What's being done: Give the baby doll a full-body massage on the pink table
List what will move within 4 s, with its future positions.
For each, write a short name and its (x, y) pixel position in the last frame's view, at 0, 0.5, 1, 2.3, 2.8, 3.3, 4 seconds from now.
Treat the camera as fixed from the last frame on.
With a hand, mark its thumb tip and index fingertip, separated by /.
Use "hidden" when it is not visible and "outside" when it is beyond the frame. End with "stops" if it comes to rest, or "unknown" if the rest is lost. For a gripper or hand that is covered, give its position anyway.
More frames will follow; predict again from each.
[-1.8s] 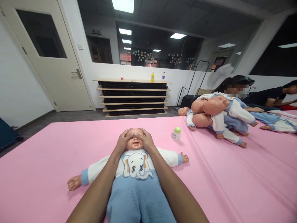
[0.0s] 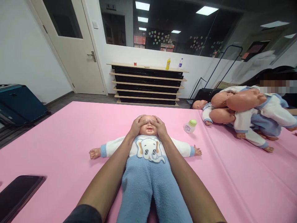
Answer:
left hand: (148, 120)/(148, 116) (147, 120)/(148, 116) (146, 119)/(147, 116) (142, 118)/(146, 116) (143, 119)/(143, 115) (148, 135)/(144, 118) (146, 130)/(143, 117)
right hand: (152, 121)/(153, 116) (153, 119)/(152, 116) (153, 120)/(152, 116) (156, 118)/(152, 116) (148, 133)/(159, 117) (149, 135)/(159, 118) (159, 128)/(157, 118)

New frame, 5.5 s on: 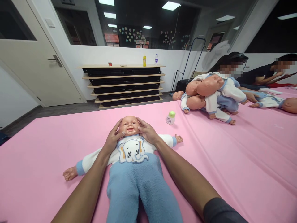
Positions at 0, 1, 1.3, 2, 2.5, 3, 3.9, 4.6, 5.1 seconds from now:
right hand: (138, 128)/(137, 117) (138, 126)/(137, 117) (132, 132)/(137, 117) (132, 133)/(137, 117) (133, 132)/(137, 117) (138, 124)/(137, 117) (138, 124)/(137, 117) (134, 130)/(137, 117) (139, 123)/(137, 117)

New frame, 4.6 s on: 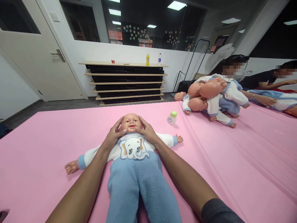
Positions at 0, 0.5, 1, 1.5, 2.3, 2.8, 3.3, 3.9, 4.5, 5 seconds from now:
left hand: (127, 129)/(124, 117) (124, 127)/(123, 118) (151, 105)/(155, 108) (170, 110)/(172, 111) (130, 116)/(150, 116) unknown
right hand: (136, 128)/(139, 115) (141, 122)/(139, 115) (171, 119)/(170, 108) (174, 122)/(170, 112) (118, 174)/(134, 130) unknown

